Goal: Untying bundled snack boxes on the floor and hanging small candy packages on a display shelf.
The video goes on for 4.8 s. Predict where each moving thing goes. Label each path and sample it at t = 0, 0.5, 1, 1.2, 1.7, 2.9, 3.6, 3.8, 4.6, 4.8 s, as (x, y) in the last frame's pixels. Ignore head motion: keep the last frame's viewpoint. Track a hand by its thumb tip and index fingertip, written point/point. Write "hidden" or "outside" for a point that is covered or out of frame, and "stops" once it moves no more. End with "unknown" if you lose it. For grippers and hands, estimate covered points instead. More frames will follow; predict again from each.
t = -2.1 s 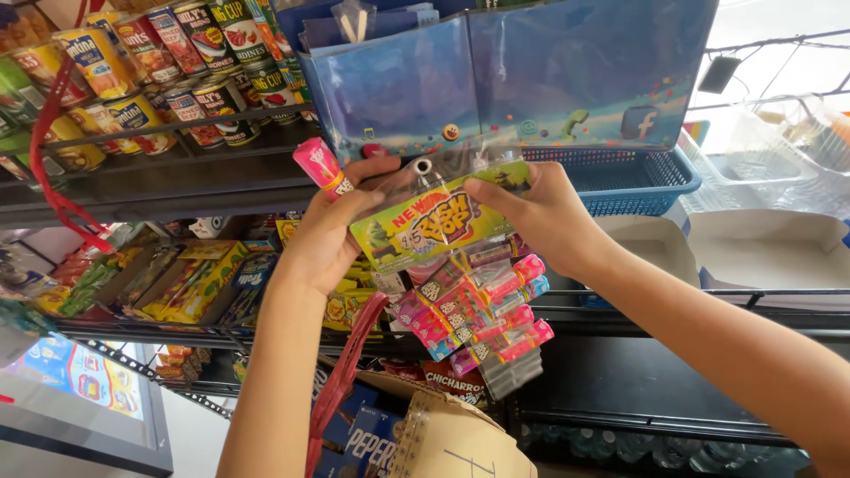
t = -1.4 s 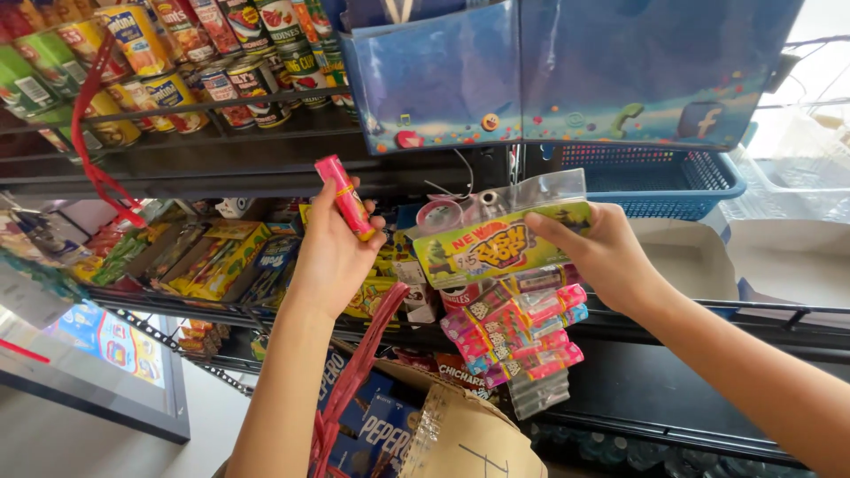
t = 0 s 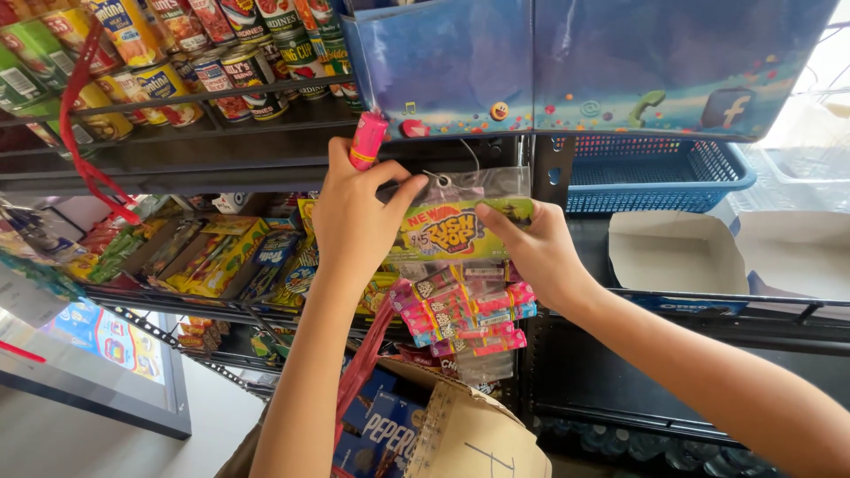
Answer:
Push Pop candy display strip: (462, 276) (485, 281) (475, 298) stops
pink Push Pop candy tube: (367, 142) (429, 290) (520, 386) (545, 401) (512, 422) (523, 444) (514, 442) (504, 426) (545, 373) (581, 351)
left hand: (423, 180)/(403, 184) (402, 260)/(443, 252) (520, 382)/(546, 337) (598, 431)/(594, 379) (511, 427)/(442, 392) (543, 454)/(491, 399) (552, 463)/(484, 400) (529, 436)/(467, 386) (575, 385)/(545, 340) (489, 311)/(454, 276)
right hand: (481, 210)/(472, 216) (505, 238)/(502, 228) (548, 430)/(557, 387) (585, 430)/(585, 391) (600, 430)/(583, 407) (570, 470)/(565, 443) (548, 455)/(555, 445) (548, 445)/(546, 437) (555, 411)/(542, 369) (584, 378)/(569, 353)

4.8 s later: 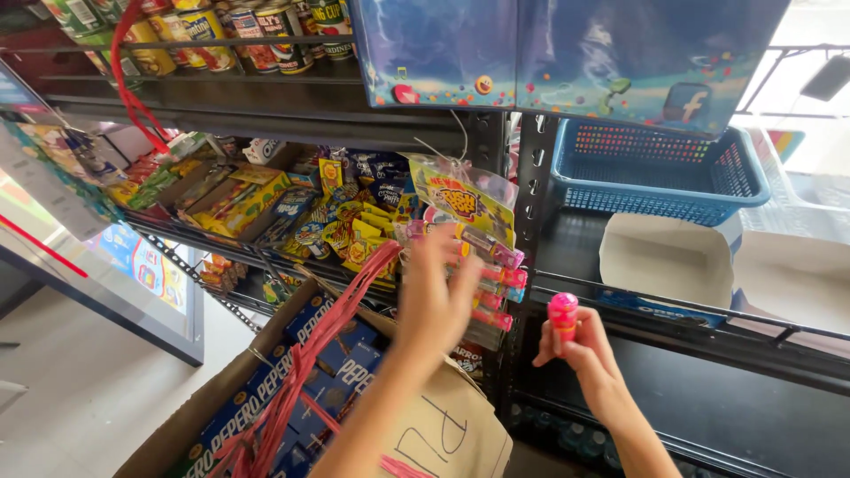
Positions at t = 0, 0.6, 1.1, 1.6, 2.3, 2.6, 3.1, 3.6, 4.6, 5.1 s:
Push Pop candy display strip: (465, 250) (471, 253) (449, 247) (444, 252) (445, 247) (452, 252) stops
pink Push Pop candy tube: (564, 319) (575, 319) (519, 264) (522, 249) (539, 271) (538, 282) (513, 264) (510, 266) (455, 264) (452, 250)
left hand: (479, 262)/(453, 227) (417, 236)/(419, 224) (403, 216)/(413, 213) (399, 250)/(385, 239) (421, 275)/(423, 244) (421, 273)/(428, 256) (417, 273)/(429, 255) (418, 276)/(431, 259) (428, 280)/(435, 259) (424, 278)/(425, 254)
right hand: (562, 343)/(553, 320) (551, 326)/(557, 309) (506, 270)/(517, 247) (514, 256)/(515, 248) (548, 279)/(543, 260) (551, 294)/(556, 276) (528, 271)/(530, 270) (526, 267)/(528, 273) (494, 276)/(503, 255) (499, 280)/(508, 257)

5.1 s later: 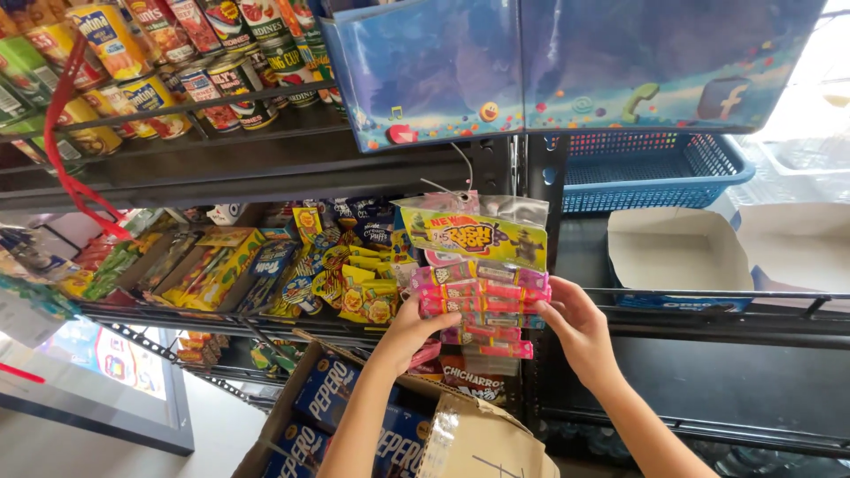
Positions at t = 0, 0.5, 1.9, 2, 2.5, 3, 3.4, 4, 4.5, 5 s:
pink Push Pop candy tube: (497, 349) (497, 349) (497, 349) (497, 349) (497, 349) (497, 349) (497, 349) (521, 304) (541, 305) (544, 315)
left hand: (458, 318)/(449, 290) (462, 308)/(428, 263) (456, 310)/(456, 293) (454, 310)/(455, 298) (454, 317)/(449, 288) (455, 320)/(451, 293) (458, 329)/(455, 310) (452, 323)/(449, 314) stops
right hand: (541, 305)/(542, 279) (533, 299)/(544, 272) (550, 308)/(552, 296) (550, 308)/(550, 298) (546, 329)/(551, 305) (542, 326)/(545, 311) (529, 341)/(539, 329) (520, 333)/(520, 333) (523, 330)/(517, 321) (520, 333)/(514, 324)

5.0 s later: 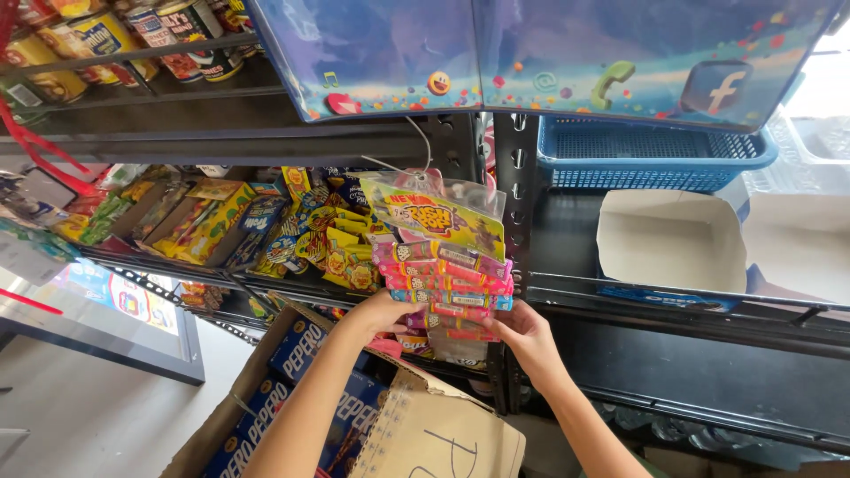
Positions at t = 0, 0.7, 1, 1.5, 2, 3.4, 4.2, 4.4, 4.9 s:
Push Pop candy display strip: (445, 266) (445, 261) (443, 252) (446, 249) (448, 248) (449, 257) (453, 264) (454, 264) (465, 268)
pink Push Pop candy tube: (469, 333) (467, 325) (470, 323) (507, 325) (544, 362) (406, 292) (445, 310) (453, 311) (481, 318)
left hand: (424, 306)/(422, 294) (423, 307)/(422, 295) (420, 307)/(417, 295) (416, 304)/(398, 312) (530, 378)/(503, 345) (382, 290)/(384, 285) (398, 301)/(402, 293) (400, 302)/(404, 291) (418, 317)/(427, 301)
right hand: (490, 318)/(487, 307) (499, 319)/(502, 308) (493, 333)/(500, 312) (529, 331)/(529, 322) (535, 368)/(556, 345) (488, 317)/(498, 306) (491, 317)/(497, 303) (494, 318)/(498, 300) (521, 319)/(526, 304)

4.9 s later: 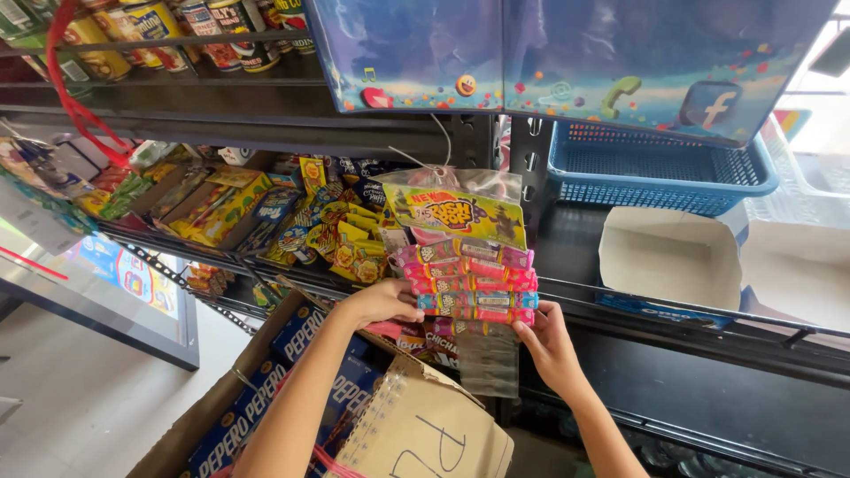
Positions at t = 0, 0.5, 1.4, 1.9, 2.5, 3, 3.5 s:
Push Pop candy display strip: (467, 268) (472, 265) (469, 259) (463, 260) (438, 251) (459, 254) (457, 261)
left hand: (418, 313)/(427, 299) (430, 315)/(433, 298) (445, 304)/(449, 289) (443, 295)/(432, 292) (423, 296)/(409, 280) (433, 317)/(416, 297) (439, 319)/(422, 302)
right hand: (518, 322)/(523, 309) (522, 319)/(531, 308) (529, 311)/(543, 293) (520, 313)/(540, 297) (501, 324)/(515, 308) (514, 323)/(528, 308) (518, 330)/(533, 315)

